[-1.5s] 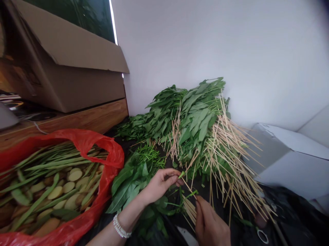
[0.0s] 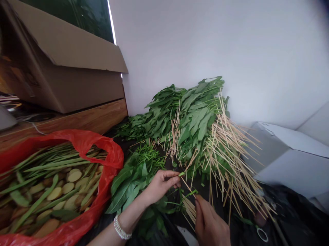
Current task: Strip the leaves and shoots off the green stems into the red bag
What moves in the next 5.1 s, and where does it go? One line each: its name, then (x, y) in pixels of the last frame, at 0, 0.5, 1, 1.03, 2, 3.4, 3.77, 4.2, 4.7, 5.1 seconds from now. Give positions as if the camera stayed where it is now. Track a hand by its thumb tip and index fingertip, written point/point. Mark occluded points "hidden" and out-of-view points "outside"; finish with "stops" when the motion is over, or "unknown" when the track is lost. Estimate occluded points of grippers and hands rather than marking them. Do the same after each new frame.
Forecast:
leafy green sprig: (164, 193) (165, 194) (166, 199) (166, 199) (165, 198) (170, 202) (170, 202) hidden hidden hidden
left hand: (182, 180)/(185, 180) (182, 178)/(185, 183) (181, 181)/(185, 177) (182, 181)/(185, 178) (181, 179)/(179, 178) (172, 177)/(172, 178) (172, 193)/(168, 188) (175, 174)/(172, 173) (177, 175)/(178, 173) (178, 177)/(179, 174)
right hand: (198, 206)/(194, 197) (198, 206)/(194, 197) (197, 206)/(193, 197) (197, 206)/(193, 197) (196, 208)/(191, 198) (198, 211)/(194, 205) (197, 210)/(193, 203) (196, 208)/(193, 202) (195, 206)/(192, 198) (195, 207)/(192, 198)

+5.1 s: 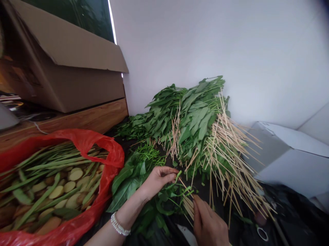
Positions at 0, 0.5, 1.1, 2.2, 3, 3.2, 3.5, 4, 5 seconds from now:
bamboo skewer with greens: (189, 191) (189, 191) (189, 190) (188, 191) (188, 192) (189, 190) (207, 192) (219, 208) (189, 190)
leafy green sprig: (166, 191) (166, 191) (165, 190) (165, 191) (168, 199) (170, 199) (176, 199) hidden hidden
left hand: (178, 176)/(180, 174) (178, 175)/(180, 173) (179, 176)/(181, 175) (181, 179)/(179, 176) (186, 190)/(183, 188) (187, 193)/(186, 190) (183, 186)/(186, 187) (172, 175)/(168, 177) (178, 177)/(178, 175)
right hand: (195, 206)/(192, 197) (195, 205)/(192, 196) (195, 206)/(192, 196) (195, 207)/(191, 197) (194, 207)/(189, 198) (194, 206)/(190, 198) (210, 207)/(207, 197) (218, 218)/(213, 208) (197, 207)/(192, 196)

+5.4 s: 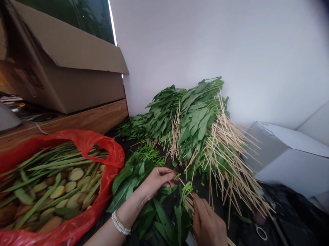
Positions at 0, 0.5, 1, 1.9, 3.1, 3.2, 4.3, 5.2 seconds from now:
bamboo skewer with greens: (189, 189) (188, 189) (189, 189) (188, 189) (186, 192) (186, 192) (190, 209) (186, 192)
leafy green sprig: (157, 202) (157, 201) (157, 203) (157, 204) (158, 208) (159, 209) hidden hidden
left hand: (177, 176)/(178, 176) (178, 177)/(178, 176) (179, 176)/(178, 177) (179, 175)/(178, 177) (179, 182)/(177, 181) (179, 182)/(176, 181) (169, 173)/(170, 175) (174, 172)/(172, 173)
right hand: (196, 206)/(192, 196) (196, 206)/(191, 195) (196, 206)/(191, 195) (195, 206)/(191, 195) (193, 208)/(188, 197) (193, 208)/(188, 197) (199, 216)/(193, 216) (194, 206)/(190, 199)

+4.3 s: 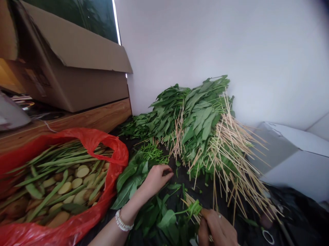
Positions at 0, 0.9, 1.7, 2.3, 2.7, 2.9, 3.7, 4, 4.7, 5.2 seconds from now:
bamboo skewer with greens: (195, 209) (190, 192) (191, 191) (194, 190) (192, 190) stops
leafy green sprig: (159, 198) (164, 195) (164, 201) (166, 194) (165, 196) (165, 197) (164, 198) (164, 199) stops
left hand: (173, 173)/(173, 175) (178, 171)/(176, 172) (185, 195)/(185, 187) (181, 174)/(181, 175) (181, 176)/(179, 175) (182, 178)/(180, 178) (182, 178)/(180, 177) (182, 178)/(180, 179) (183, 179)/(181, 179) (183, 182)/(180, 182)
right hand: (204, 217)/(198, 216) (199, 206)/(194, 199) (199, 206)/(195, 197) (201, 205)/(198, 196) (200, 206)/(195, 197) (199, 206)/(195, 197) (199, 207)/(194, 198) (199, 208)/(193, 198) stops

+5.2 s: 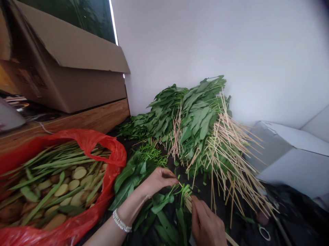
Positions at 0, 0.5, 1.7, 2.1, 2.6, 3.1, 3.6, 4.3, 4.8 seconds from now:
leafy green sprig: hidden hidden (154, 196) (155, 200) (158, 200) (158, 204) (158, 204) (159, 204) (161, 207)
left hand: (180, 182)/(178, 182) (181, 184)/(178, 184) (162, 182)/(162, 181) (176, 174)/(173, 173) (177, 177)/(176, 175) (177, 177)/(177, 176) (178, 178)/(178, 179) (179, 183)/(178, 182) (167, 161)/(170, 169)
right hand: (195, 207)/(190, 198) (195, 208)/(189, 199) (197, 210)/(191, 209) (197, 206)/(192, 203) (197, 206)/(192, 200) (196, 205)/(191, 199) (195, 206)/(191, 199) (195, 207)/(190, 200) (196, 208)/(191, 207)

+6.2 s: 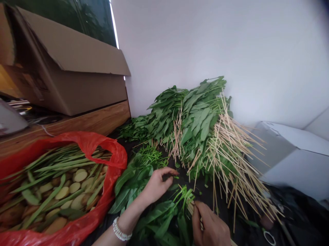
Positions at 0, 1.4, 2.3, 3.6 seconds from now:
left hand: (171, 179)/(179, 176) (181, 183)/(179, 181) (179, 181)/(178, 181) (178, 197)/(179, 196)

